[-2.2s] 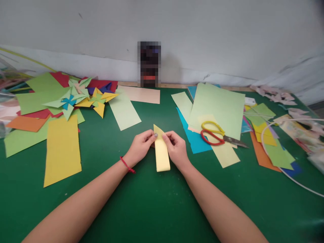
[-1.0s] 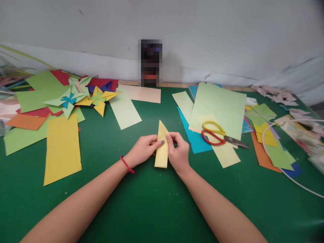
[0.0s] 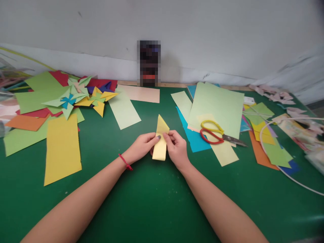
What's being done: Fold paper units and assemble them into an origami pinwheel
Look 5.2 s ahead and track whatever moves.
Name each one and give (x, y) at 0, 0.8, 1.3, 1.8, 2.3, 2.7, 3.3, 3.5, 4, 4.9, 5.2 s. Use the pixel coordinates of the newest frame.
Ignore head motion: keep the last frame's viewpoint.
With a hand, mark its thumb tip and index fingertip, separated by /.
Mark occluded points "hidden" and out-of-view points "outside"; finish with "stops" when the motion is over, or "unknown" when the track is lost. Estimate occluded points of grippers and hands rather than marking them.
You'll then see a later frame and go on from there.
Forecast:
folded pale yellow paper strip: (161, 140) (161, 140) (161, 151) (161, 151) (165, 145) (164, 146) (162, 148) (160, 151) (160, 150) (165, 146) (162, 149)
left hand: (162, 136)/(161, 144) (161, 139)/(158, 147) (162, 150)/(149, 154) (163, 149)/(155, 157) (165, 150)/(162, 156) (166, 152)/(165, 158) (165, 153)/(167, 156) (166, 151)/(166, 159) (165, 152)/(166, 159) (165, 149)/(166, 157) (165, 149)/(166, 160)
right hand: (164, 135)/(165, 139) (166, 133)/(168, 140) (164, 136)/(152, 137) (165, 134)/(152, 138) (170, 130)/(155, 135) (170, 130)/(156, 135) (167, 131)/(154, 137) (163, 134)/(152, 139) (164, 133)/(152, 139) (170, 129)/(156, 137) (165, 133)/(152, 139)

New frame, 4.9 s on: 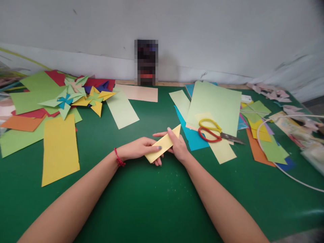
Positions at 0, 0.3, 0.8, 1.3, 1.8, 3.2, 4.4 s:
folded pale yellow paper strip: (163, 145) (160, 148) (162, 146) (165, 143) (167, 139) (170, 137) (158, 148)
left hand: (163, 148)/(164, 156) (163, 148)/(164, 159) (163, 148)/(164, 159) (163, 148)/(163, 158) (163, 141)/(162, 152) (161, 139)/(162, 149) (163, 144)/(161, 157)
right hand: (168, 128)/(154, 136) (163, 132)/(150, 138) (167, 129)/(153, 137) (170, 126)/(156, 135) (177, 124)/(160, 129) (181, 123)/(164, 126) (162, 133)/(151, 136)

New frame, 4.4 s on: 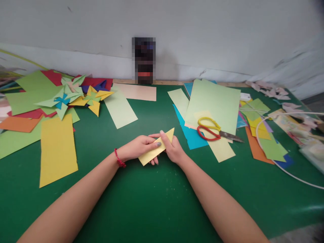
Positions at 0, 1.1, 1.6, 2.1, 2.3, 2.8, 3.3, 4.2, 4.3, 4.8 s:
folded pale yellow paper strip: (157, 148) (163, 142) (165, 141) (165, 139) (166, 138) (167, 138) stops
left hand: (162, 144)/(160, 156) (163, 143)/(158, 152) (163, 145)/(159, 151) (162, 143)/(158, 151) (161, 140)/(158, 150) (160, 139)/(157, 150) (160, 138)/(157, 149) (158, 136)/(161, 145) stops
right hand: (161, 132)/(149, 136) (168, 125)/(153, 132) (171, 125)/(156, 131) (172, 124)/(156, 130) (175, 123)/(159, 128) (179, 122)/(162, 127) stops

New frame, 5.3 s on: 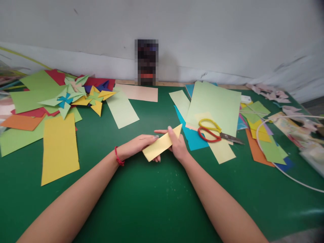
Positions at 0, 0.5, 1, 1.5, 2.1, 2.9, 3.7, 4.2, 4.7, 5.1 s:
left hand: (159, 137)/(163, 150) (162, 142)/(162, 155) (164, 150)/(159, 155) (164, 153)/(160, 157) (164, 153)/(158, 157) (164, 145)/(158, 157) (163, 152)/(158, 157) (163, 155)/(157, 159) (164, 151)/(160, 155) (164, 149)/(161, 155)
right hand: (170, 127)/(156, 132) (161, 135)/(151, 135) (162, 135)/(151, 136) (164, 133)/(152, 134) (163, 134)/(152, 136) (164, 133)/(152, 135) (163, 134)/(152, 137) (163, 134)/(152, 138) (170, 129)/(156, 134) (170, 128)/(155, 135)

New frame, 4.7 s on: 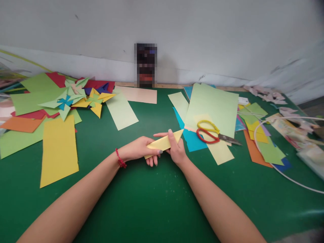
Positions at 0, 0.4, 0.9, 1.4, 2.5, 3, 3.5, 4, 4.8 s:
folded pale yellow paper strip: (163, 143) (163, 143) (164, 143) (167, 139) (167, 137) (168, 137) (163, 142) stops
left hand: (163, 152)/(159, 157) (163, 151)/(160, 156) (163, 153)/(158, 159) (163, 146)/(161, 152) (161, 142)/(162, 150) (157, 133)/(164, 147) (160, 137)/(163, 143) (161, 142)/(158, 151) (163, 150)/(155, 154)
right hand: (169, 131)/(155, 135) (169, 129)/(154, 137) (170, 128)/(156, 137) (178, 125)/(162, 131) (180, 125)/(163, 131) (179, 124)/(164, 130) (170, 127)/(157, 133) (169, 127)/(156, 134) (172, 126)/(157, 132)

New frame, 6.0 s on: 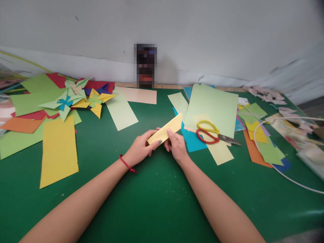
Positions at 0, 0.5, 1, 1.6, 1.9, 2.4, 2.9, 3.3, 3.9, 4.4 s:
folded pale yellow paper strip: (165, 131) (170, 128) (168, 126) (156, 133) (155, 132) (166, 142) (154, 126) (155, 134) (152, 159) (155, 131)
left hand: (161, 141)/(161, 133) (158, 142)/(160, 129) (158, 140)/(158, 127) (153, 133)/(153, 125) (151, 130)/(152, 126) (157, 141)/(164, 137) (150, 130)/(149, 120) (147, 132)/(148, 127) (151, 146)/(158, 144) (152, 132)/(156, 123)
right hand: (169, 130)/(168, 150) (167, 131)/(160, 125) (162, 133)/(161, 128) (161, 134)/(159, 125) (163, 132)/(161, 125) (171, 126)/(171, 121) (170, 127)/(169, 119) (168, 128)/(165, 123) (164, 133)/(159, 136) (170, 128)/(169, 117)

